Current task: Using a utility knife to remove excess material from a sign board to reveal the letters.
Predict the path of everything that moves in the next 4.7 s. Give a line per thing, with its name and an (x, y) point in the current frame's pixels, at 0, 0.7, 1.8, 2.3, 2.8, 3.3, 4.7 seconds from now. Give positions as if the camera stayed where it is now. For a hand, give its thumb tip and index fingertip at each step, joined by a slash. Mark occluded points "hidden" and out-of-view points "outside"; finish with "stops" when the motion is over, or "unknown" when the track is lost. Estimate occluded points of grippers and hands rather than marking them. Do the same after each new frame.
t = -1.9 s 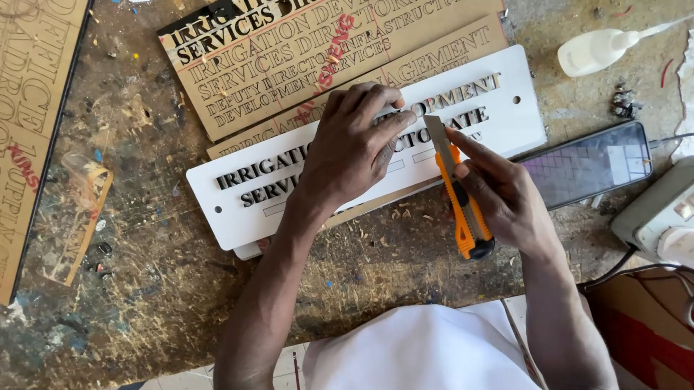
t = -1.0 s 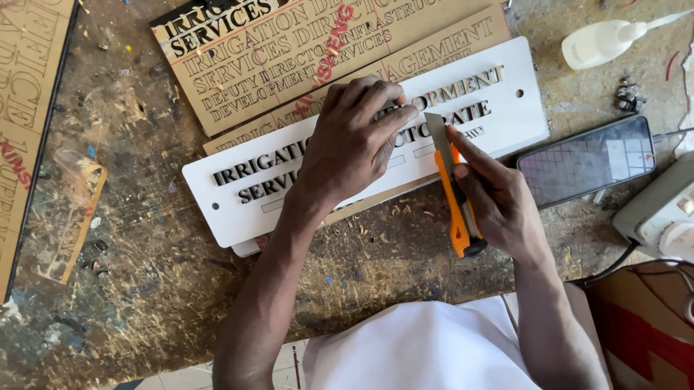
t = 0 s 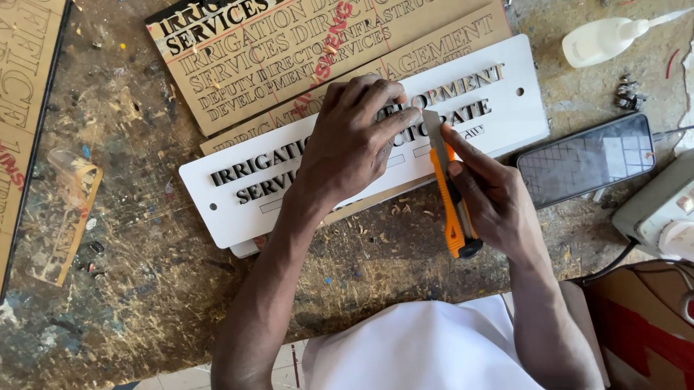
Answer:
orange utility knife: (451, 188) (449, 185) (450, 176) (450, 197) (462, 190) (459, 189) (495, 142)
left hand: (390, 126)/(414, 106) (385, 124)/(417, 101) (388, 126)/(418, 88) (386, 129)/(401, 121) (387, 125)/(407, 121) (387, 126)/(403, 113) (384, 69)/(397, 69)
right hand: (455, 169)/(446, 129) (455, 166)/(449, 125) (459, 163)/(452, 118) (450, 178)/(437, 138) (460, 172)/(444, 130) (452, 163)/(435, 125) (487, 139)/(482, 88)

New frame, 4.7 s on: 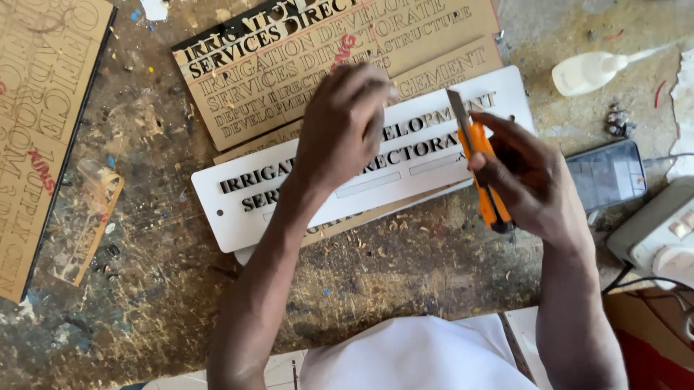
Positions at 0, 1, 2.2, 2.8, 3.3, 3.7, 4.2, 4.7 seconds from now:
orange utility knife: (481, 166) (512, 227) (467, 160) stops
left hand: (382, 97)/(394, 98) (413, 180)/(433, 148) (412, 125)/(425, 109) (412, 124)/(425, 106) (414, 129)/(432, 110) (416, 129)/(432, 109) (415, 122)/(426, 104) (415, 127)/(430, 107)
right hand: (473, 163)/(471, 117) (506, 234)/(496, 193) (454, 172)/(442, 130) (456, 173)/(441, 131) (450, 172)/(440, 132) (448, 171)/(442, 132) stops

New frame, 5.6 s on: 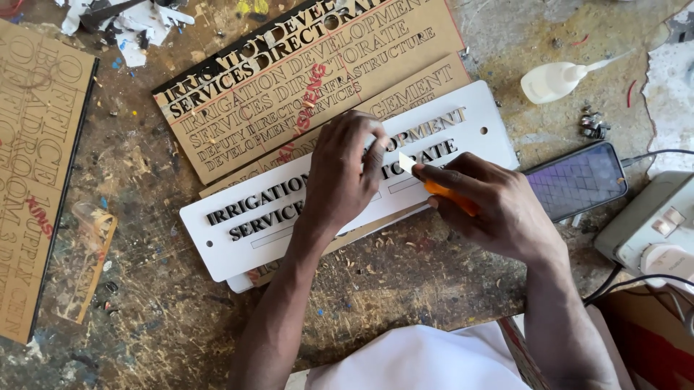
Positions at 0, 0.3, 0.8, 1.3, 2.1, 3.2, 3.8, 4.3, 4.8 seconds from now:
orange utility knife: (448, 194) (449, 193) (453, 189) (455, 190) (457, 205) (455, 199) (457, 198) (463, 193) (462, 191)
left hand: (382, 142)/(380, 142) (366, 132)/(375, 109) (390, 153)/(386, 146) (345, 125)/(320, 77) (365, 138)/(378, 125) (380, 158)/(393, 143) (382, 155)/(396, 142) (383, 163)/(398, 136) (382, 161)/(395, 137)
right hand: (441, 201)/(419, 168) (440, 202)/(419, 165) (441, 199)/(424, 161) (437, 202)/(424, 161) (452, 178)/(432, 148) (446, 176)/(429, 147) (448, 172)/(430, 143) stops

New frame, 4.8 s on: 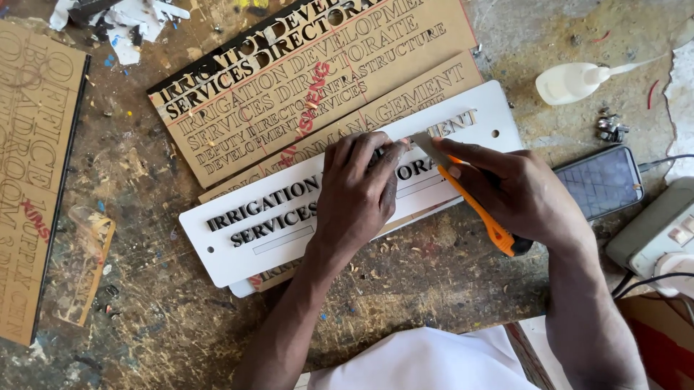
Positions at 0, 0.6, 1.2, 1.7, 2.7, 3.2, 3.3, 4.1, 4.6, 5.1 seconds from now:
orange utility knife: (471, 198) (470, 198) (473, 193) (472, 164) (470, 165) stops
right hand: (458, 176)/(438, 144) (454, 178)/(431, 144) (460, 173)/(443, 139) (458, 162)/(438, 123) (455, 164)/(432, 129) stops

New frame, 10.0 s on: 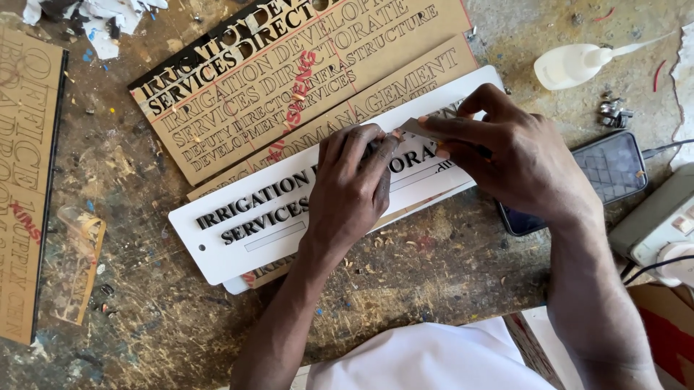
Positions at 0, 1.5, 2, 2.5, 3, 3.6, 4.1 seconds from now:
orange utility knife: (466, 145) (482, 129) (485, 130) stops
left hand: (379, 160)/(394, 134) (399, 143)/(394, 131) (397, 140)/(394, 135) (398, 140)/(394, 128) (394, 140)/(396, 132) (399, 143)/(394, 143) (392, 140)/(393, 139)
right hand: (451, 146)/(422, 120) (453, 141)/(438, 100) (455, 141)/(440, 102) stops

